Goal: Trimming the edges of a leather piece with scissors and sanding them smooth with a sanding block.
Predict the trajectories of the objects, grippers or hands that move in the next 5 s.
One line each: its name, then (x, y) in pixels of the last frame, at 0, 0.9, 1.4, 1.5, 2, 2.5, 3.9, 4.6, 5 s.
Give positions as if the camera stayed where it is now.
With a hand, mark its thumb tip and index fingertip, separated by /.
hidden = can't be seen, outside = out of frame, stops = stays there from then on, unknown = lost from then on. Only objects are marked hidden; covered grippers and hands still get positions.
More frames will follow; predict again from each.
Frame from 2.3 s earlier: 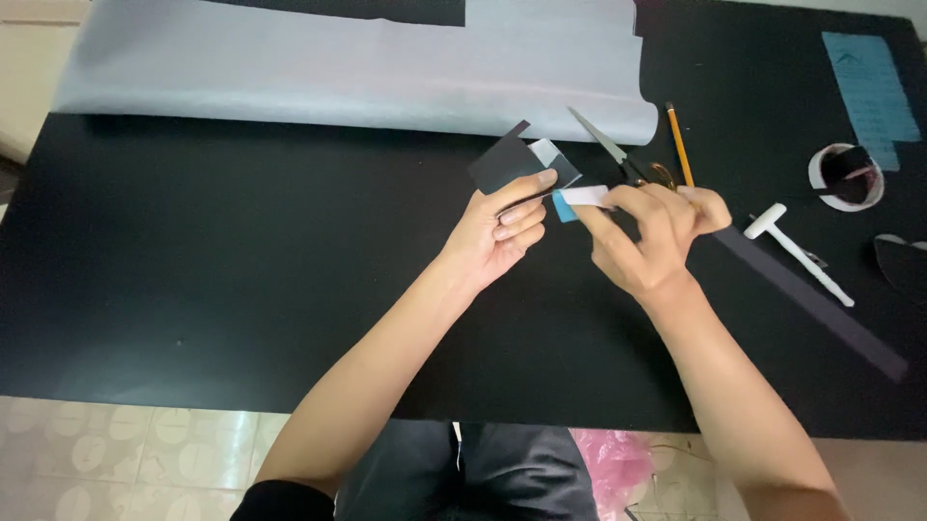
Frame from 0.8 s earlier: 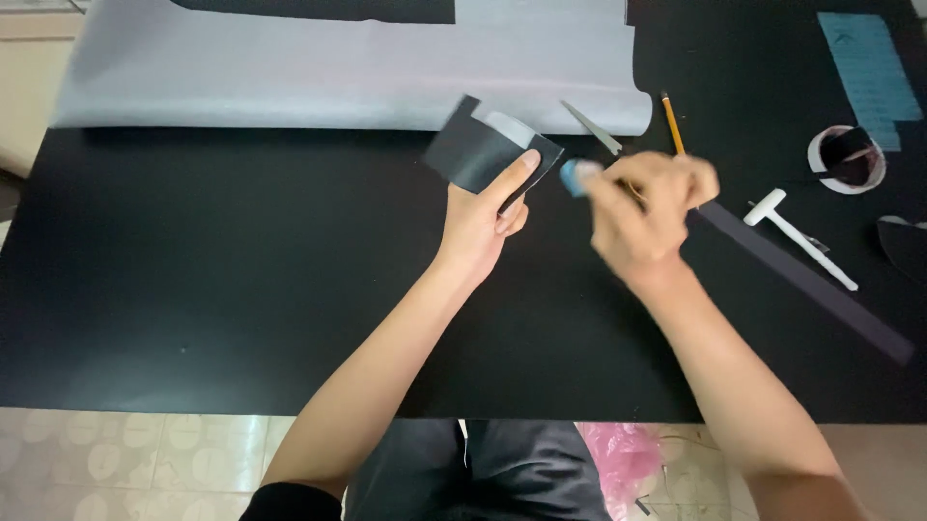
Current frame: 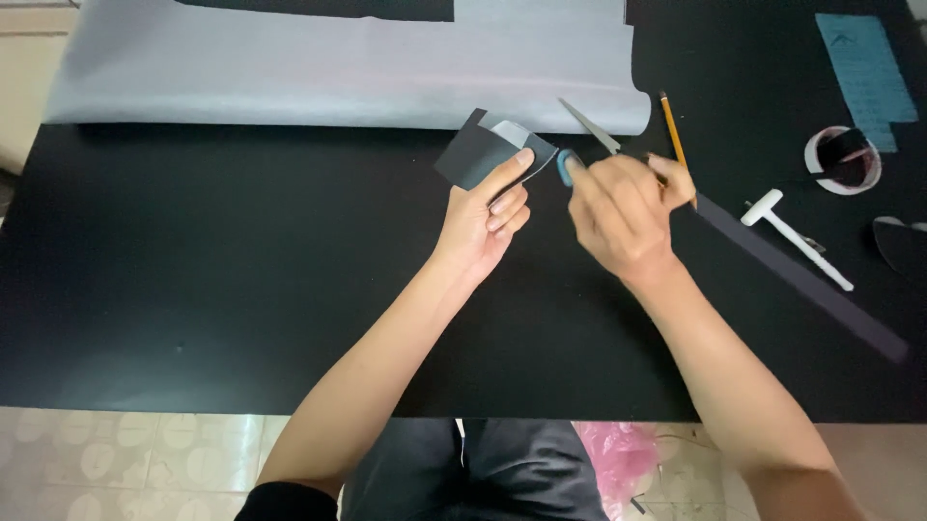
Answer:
black leather piece: (492, 155) (497, 154) (509, 157) (510, 160) (510, 157) (501, 151) (495, 157) stops
blue and white sanding block: (568, 166) (545, 183) (564, 191) (591, 161) (593, 164) (605, 167) (568, 177) (533, 199) (568, 172)
left hand: (524, 153)/(498, 177) (533, 160)/(493, 188) (538, 173)/(499, 194) (538, 172)/(500, 194) (540, 174)/(501, 195) (560, 168)/(515, 199) (544, 153)/(507, 177) (534, 151)/(498, 188) (538, 149)/(500, 182)
right hand: (584, 163)/(568, 165) (561, 194)/(549, 186) (594, 193)/(567, 196) (617, 166)/(591, 162) (620, 168)/(591, 166) (607, 169)/(595, 169) (585, 187)/(573, 190) (546, 205)/(540, 205) (587, 166)/(577, 170)

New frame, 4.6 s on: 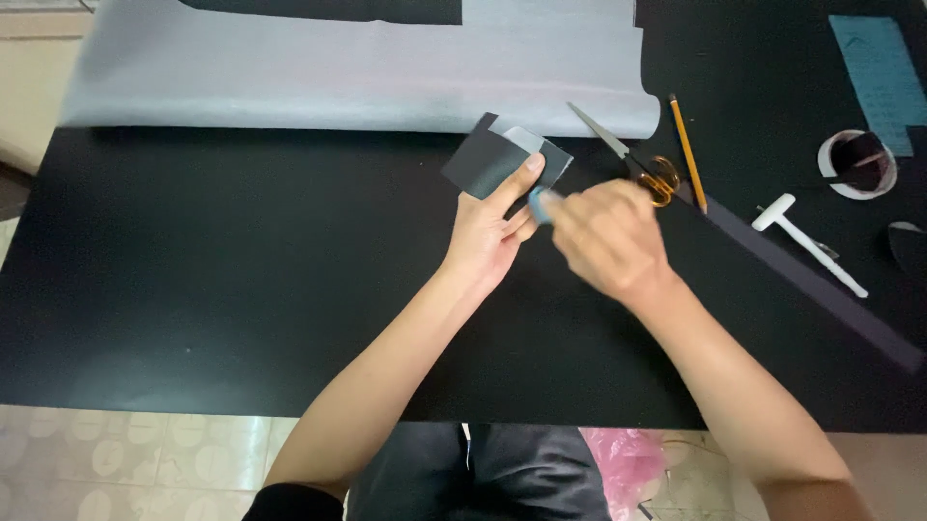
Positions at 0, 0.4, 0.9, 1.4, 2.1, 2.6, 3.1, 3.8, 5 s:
black leather piece: (504, 159) (504, 159) (506, 161) (500, 161) (488, 162) (494, 162) (491, 160) (492, 160) (544, 165)
blue and white sanding block: (543, 204) (579, 178) (540, 219) (584, 175) (568, 190) (577, 187) (552, 213) (635, 128) (636, 143)
left hand: (545, 156)/(508, 193) (549, 154)/(510, 187) (549, 163)/(518, 193) (551, 152)/(518, 179) (537, 143)/(506, 187) (537, 141)/(517, 174) (537, 151)/(518, 192) (546, 155)/(513, 191) (528, 154)/(525, 144)
right hand: (555, 211)/(550, 211) (598, 171)/(587, 176) (563, 219)/(545, 225) (608, 173)/(586, 178) (594, 195)/(565, 189) (595, 194)/(574, 190) (582, 213)/(564, 227) (645, 143)/(637, 149) (591, 162)/(584, 170)

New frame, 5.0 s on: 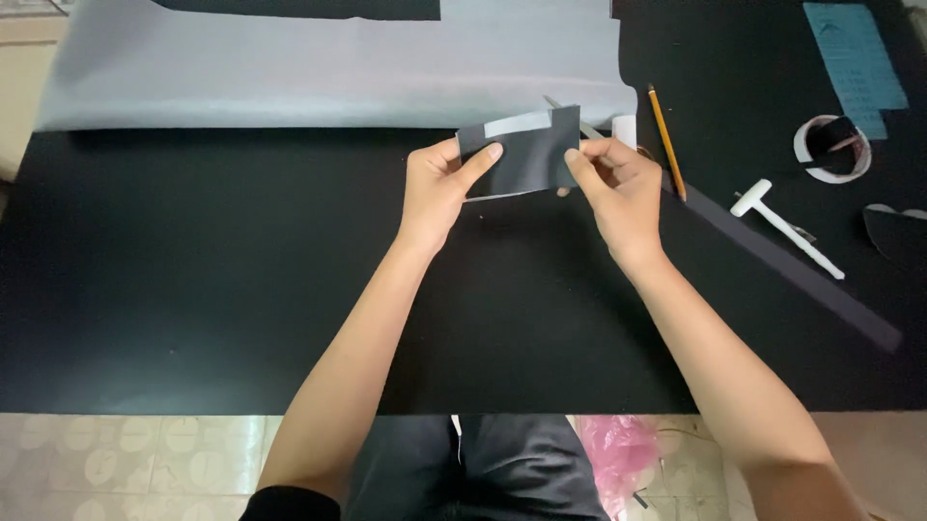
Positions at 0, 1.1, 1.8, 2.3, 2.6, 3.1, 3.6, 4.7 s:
black leather piece: (520, 153) (523, 173) (496, 201) (465, 182) (466, 190) (486, 204) stops
orange-handled scissors: (592, 133) (592, 133) (605, 148) (582, 160) (563, 207) (576, 207) stops
left hand: (503, 143)/(500, 134) (493, 150)/(484, 131) (501, 178)/(496, 185) (474, 144)/(464, 159) (494, 139)/(482, 156) (499, 162)/(480, 179) stops
right hand: (566, 149)/(559, 157) (570, 153)/(565, 149) (638, 177)/(639, 162) (581, 190)/(586, 210) (569, 250)/(593, 264) (580, 260)/(606, 267) (584, 259)/(614, 271) (583, 268)/(608, 274)

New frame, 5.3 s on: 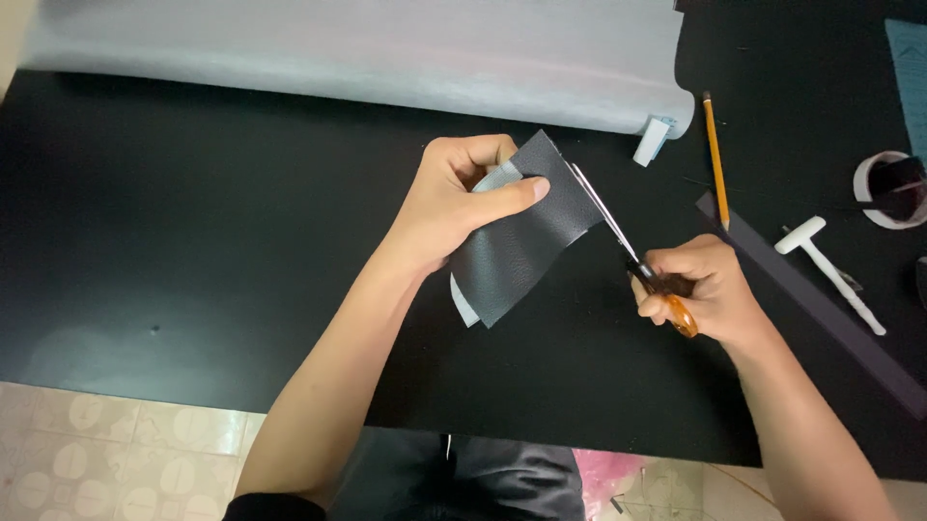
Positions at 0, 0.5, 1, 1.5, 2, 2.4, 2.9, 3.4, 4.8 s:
orange-handled scissors: (637, 262) (630, 255) (630, 253) (631, 255) (629, 254) (631, 255) (631, 255) (630, 254) (652, 244)
left hand: (543, 188)/(522, 201) (542, 190)/(520, 200) (552, 203)/(529, 215) (554, 205)/(535, 214) (555, 210)/(536, 218) (555, 212)/(540, 218) (556, 214)/(539, 220) (555, 214)/(537, 222) (579, 212)/(561, 220)
right hand: (627, 312)/(652, 318) (619, 306)/(647, 315) (618, 301)/(644, 307) (617, 306)/(646, 314) (617, 299)/(645, 308) (617, 302)/(645, 309) (618, 303)/(644, 307) (619, 300)/(645, 308) (626, 286)/(662, 304)

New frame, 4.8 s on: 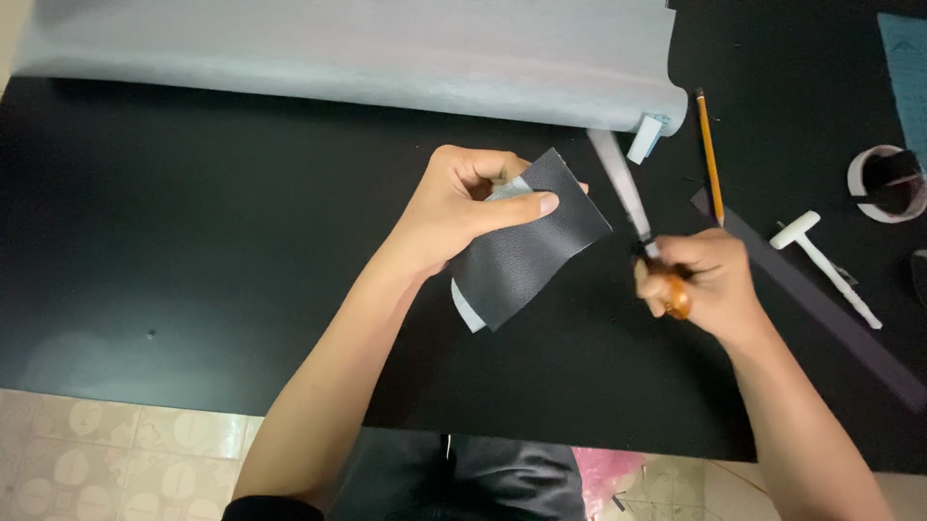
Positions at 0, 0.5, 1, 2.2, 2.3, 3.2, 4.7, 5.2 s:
black leather piece: (527, 242) (545, 310) (549, 295) (521, 227) stops
orange-handled scissors: (647, 242) (671, 198) (682, 173) (641, 256) stops
left hand: (573, 211)/(555, 219) (581, 285)/(569, 284) (583, 267)/(571, 266) (543, 184)/(497, 201) (543, 184)/(496, 202) (542, 186)/(486, 202) stops
right hand: (622, 284)/(658, 301) (593, 242)/(607, 245) (632, 212)/(630, 231) (628, 295)/(655, 301) stops

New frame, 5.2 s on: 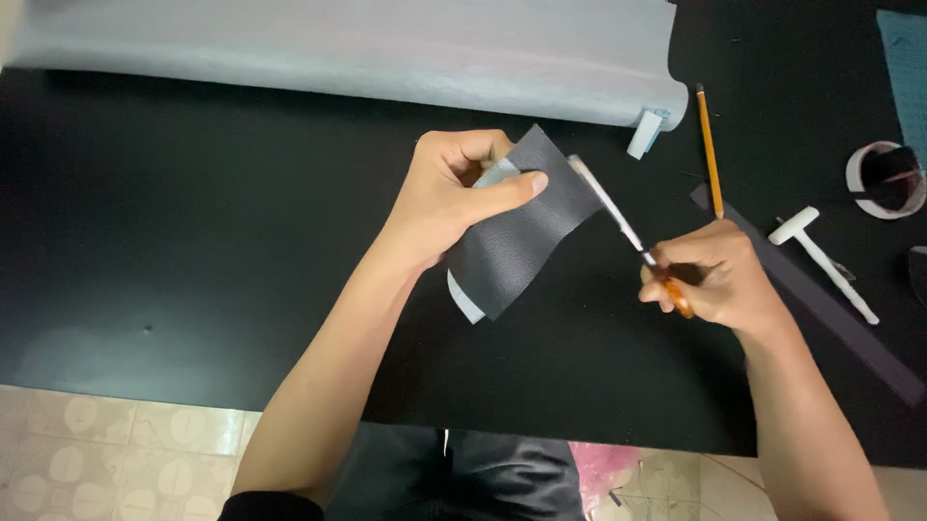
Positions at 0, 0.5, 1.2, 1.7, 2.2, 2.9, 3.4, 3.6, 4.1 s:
black leather piece: (521, 224) (509, 216) (502, 223) (498, 225) (498, 225) (497, 224) (497, 223) (530, 193) (538, 178)
orange-handled scissors: (642, 250) (660, 252) (658, 260) (657, 264) (655, 264) (653, 265) (650, 262) (714, 172) (631, 115)
left hand: (543, 181)/(484, 198) (528, 163)/(524, 174) (520, 173)/(493, 182) (516, 183)/(475, 184) (514, 184)/(471, 182) (519, 181)/(471, 182) (514, 182)/(470, 180) (532, 150)/(474, 176) (547, 178)/(531, 190)
right hand: (633, 292)/(651, 298) (662, 300)/(671, 305) (659, 303)/(679, 310) (660, 307)/(696, 313) (658, 309)/(696, 312) (655, 308)/(681, 313) (653, 305)/(675, 314) (663, 235)/(653, 242) (567, 155)/(589, 154)

